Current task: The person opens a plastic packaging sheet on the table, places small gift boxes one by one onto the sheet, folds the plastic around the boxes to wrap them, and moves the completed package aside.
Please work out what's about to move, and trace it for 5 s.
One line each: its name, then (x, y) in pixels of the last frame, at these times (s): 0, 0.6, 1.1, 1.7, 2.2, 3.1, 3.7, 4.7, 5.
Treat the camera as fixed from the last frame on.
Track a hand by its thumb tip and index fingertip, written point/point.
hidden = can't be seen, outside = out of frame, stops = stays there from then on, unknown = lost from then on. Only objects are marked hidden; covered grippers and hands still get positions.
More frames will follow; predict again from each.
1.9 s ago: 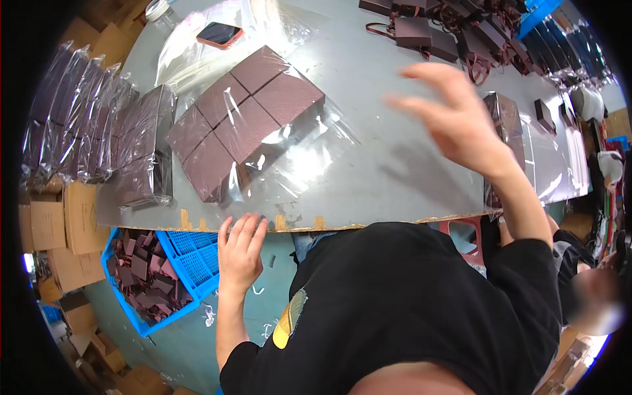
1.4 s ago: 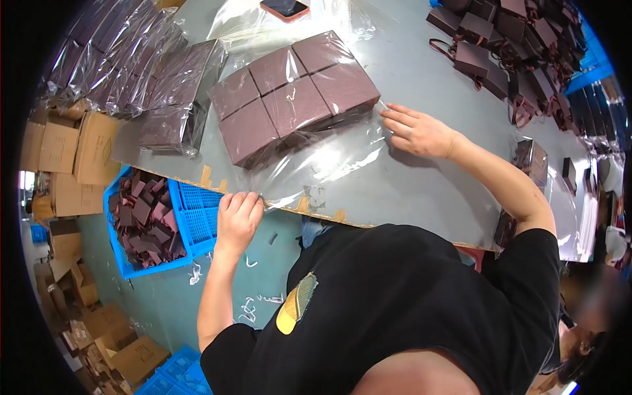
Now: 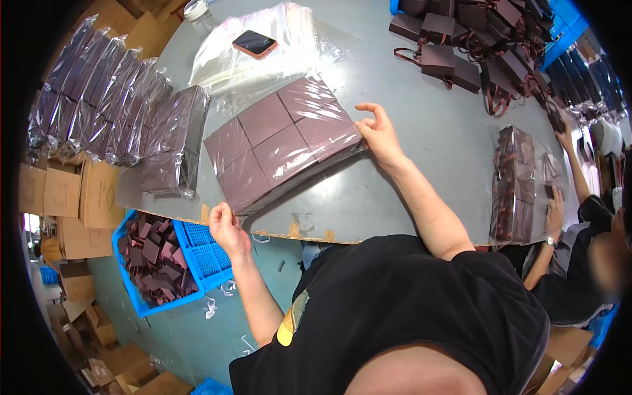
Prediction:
plastic-wrapped pack of maroon boxes: (284, 146) (282, 144) (262, 143) (178, 154) (172, 146) stops
clear plastic bag: hidden hidden hidden (300, 46) (281, 52) (362, 124) (365, 124) (364, 145) (385, 149)
left hand: (220, 202)/(223, 206) (203, 205)/(204, 198) (225, 216)/(203, 198) (151, 185)/(129, 194) (279, 101)/(275, 100) (348, 168)/(338, 142) (267, 138)/(270, 118) (302, 122)/(294, 99) (256, 149)/(259, 123)
right hand: (353, 122)/(355, 111) (359, 105)/(371, 79) (352, 116)/(339, 94) (350, 156)/(341, 147) (368, 137)/(364, 135) (401, 129)/(399, 124) (446, 120)/(442, 118) (472, 155)/(467, 153) (486, 145)/(481, 141)

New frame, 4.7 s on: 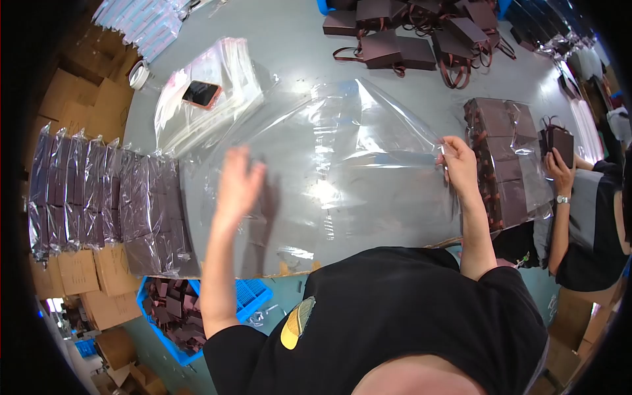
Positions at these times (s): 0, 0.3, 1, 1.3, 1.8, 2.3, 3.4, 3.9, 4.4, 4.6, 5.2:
clear plastic bag: (326, 168) (342, 172) (316, 171) (309, 164) (335, 167) (319, 179) (287, 176) (301, 159) (305, 160) (301, 166) (298, 181)
maroon gift box with ribbon handles: (380, 48) (380, 48) (380, 48) (380, 48) (380, 48) (380, 48) (380, 48) (380, 48) (411, 43) (393, 56) (388, 75)
maroon gift box with ribbon handles: (417, 53) (417, 53) (417, 53) (417, 53) (417, 53) (417, 53) (417, 53) (417, 53) (417, 53) (396, 76) (385, 91)
left hand: (258, 166)/(245, 146) (230, 200)/(224, 175) (337, 188)/(343, 166) (345, 158)/(338, 159) (372, 195)/(360, 173) (370, 195)/(365, 183) (340, 231)/(332, 202) (311, 213)/(304, 192) (314, 217)/(301, 190) (319, 214)/(303, 189) (320, 215)/(303, 191)
right hand: (443, 143)/(436, 142) (452, 131)/(446, 126) (388, 79)/(383, 56) (397, 165)/(397, 159) (385, 168)/(377, 166) (383, 171)/(391, 178) (344, 172)/(336, 168) (388, 51)/(374, 16) (416, 62)/(418, 35) (394, 78)/(405, 50) (385, 100)/(403, 71)

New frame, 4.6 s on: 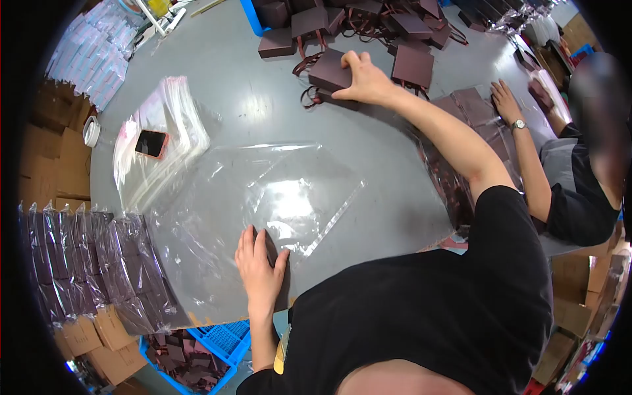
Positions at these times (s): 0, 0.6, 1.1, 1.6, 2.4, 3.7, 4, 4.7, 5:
clear plastic bag: (252, 217) (254, 215) (254, 216) (253, 216) (238, 210) (188, 161) (250, 197) (286, 191) (300, 195)
maroon gift box with ribbon handles: (333, 71) (330, 89) (331, 81) (331, 88) (358, 188) (408, 209) (413, 219) (342, 222) (320, 207)
maroon gift box with ribbon handles: (338, 94) (327, 117) (325, 116) (327, 121) (358, 244) (441, 261) (447, 272) (347, 277) hidden
left hand: (284, 253)/(262, 232) (285, 253)/(263, 234) (290, 257)/(269, 237) (285, 253)/(274, 243) (260, 252)/(259, 231) (133, 234)/(118, 192) (247, 224)/(260, 203) (314, 219)/(312, 209) (334, 225)/(326, 206)
right hand: (336, 96)/(345, 63) (330, 123)/(344, 88) (327, 117)/(346, 81) (332, 122)/(348, 83) (367, 238)/(380, 196) (423, 255)/(447, 215) (432, 263)/(452, 226) (356, 262)/(349, 218) (329, 252)/(340, 210)

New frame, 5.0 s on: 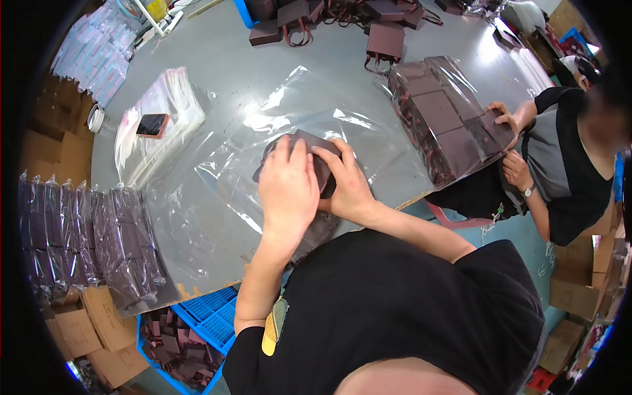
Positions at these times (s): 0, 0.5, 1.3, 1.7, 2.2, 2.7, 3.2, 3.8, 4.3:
clear plastic bag: (286, 158) (288, 167) (275, 172) (279, 163) (269, 177) (260, 184) stops
maroon gift box with ribbon handles: (301, 158) (295, 155) (266, 109) (269, 104) (265, 112) stops
maroon gift box with ribbon handles: (385, 41) (385, 41) (385, 41) (385, 41) (385, 41) (385, 41) (362, 66) (303, 79) (303, 79)
maroon gift box with ribbon handles: (293, 14) (293, 14) (293, 14) (293, 14) (293, 14) (293, 14) (299, 10) outside (290, 43)
left hand: (309, 157)/(302, 142) (261, 228)/(227, 220) (262, 235)/(235, 209) (250, 229)/(238, 212) (243, 234)/(227, 215) (173, 189)/(159, 171) (311, 19)/(286, 7) (258, 65)/(257, 44) (234, 228)/(213, 192)
right hand: (310, 197)/(316, 149) (301, 189)/(302, 142) (271, 138)/(272, 94) (275, 138)/(274, 92) (283, 144)/(277, 126) (384, 32)/(358, 20) (387, 72)/(357, 47) (323, 4)/outside (296, 64)/(293, 34)

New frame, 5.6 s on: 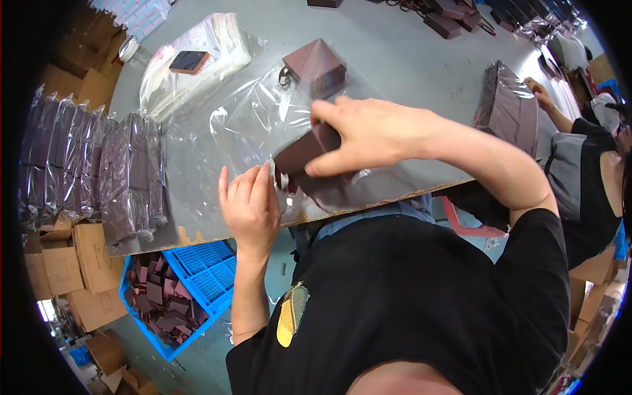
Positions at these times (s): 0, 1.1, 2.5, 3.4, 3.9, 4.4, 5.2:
clear plastic bag: (291, 128) (309, 121) (318, 128) (318, 128) (308, 130) (297, 125) (312, 132)
maroon gift box with ribbon handles: (321, 180) (289, 106) hidden hidden hidden hidden hidden
maroon gift box with ribbon handles: (308, 156) (277, 85) stops
maroon gift box with ribbon handles: outside outside (388, 37) (403, 68) (433, 113) (303, 182) hidden
maroon gift box with ribbon handles: outside outside (449, 88) (411, 61) (432, 90) (294, 160) (261, 148)
left hand: (266, 178)/(267, 165) (285, 192)/(286, 181) (375, 53)/(389, 40) (297, 191)/(280, 144) (265, 176)/(254, 160) (261, 182)/(259, 174) (277, 194)/(274, 206)
right hand: (318, 170)/(328, 124) (293, 146)/(285, 123) (453, 115)/(457, 92) (402, 85)/(414, 54) (452, 120)/(440, 74) (313, 185)/(303, 133) (277, 185)/(265, 144)

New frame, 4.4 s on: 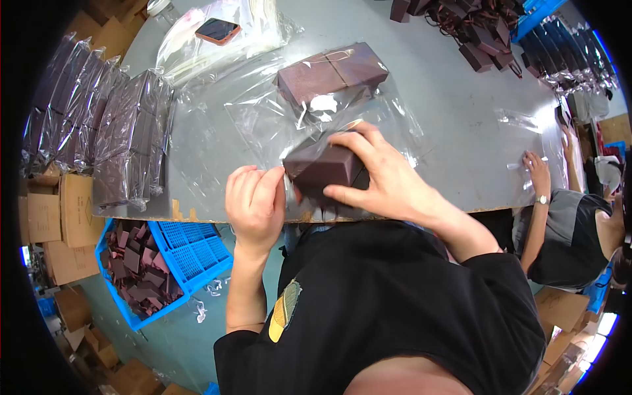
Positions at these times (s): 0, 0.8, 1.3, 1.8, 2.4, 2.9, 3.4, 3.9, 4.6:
clear plastic bag: (321, 123) (331, 132) (337, 125) (328, 125) (318, 124) stops
maroon gift box with ribbon handles: (323, 164) (285, 140) (284, 128) (253, 97) stops
maroon gift box with ribbon handles: hidden hidden hidden hidden hidden hidden (457, 153) (490, 163) (472, 166)
maroon gift box with ribbon handles: hidden hidden hidden hidden hidden hidden (452, 118) (442, 130) (460, 175)
maroon gift box with ribbon handles: hidden hidden hidden hidden (419, 1) (404, 25) (402, 86) stops
left hand: (279, 176)/(281, 169) (288, 190)/(282, 201) (309, 199)/(301, 213) (299, 206)/(290, 221) (251, 156)/(237, 132) (320, 88)/(320, 73) (429, 139)/(456, 99) (413, 128)/(441, 102) (414, 177)/(430, 157)
right hand: (334, 192)/(335, 137) (289, 180)/(288, 137) (291, 171)/(293, 121) (276, 158)/(276, 144) (431, 10)/outside (393, 1)/outside (458, 130)/(454, 105) (474, 186)/(501, 143) (477, 191)/(473, 154)

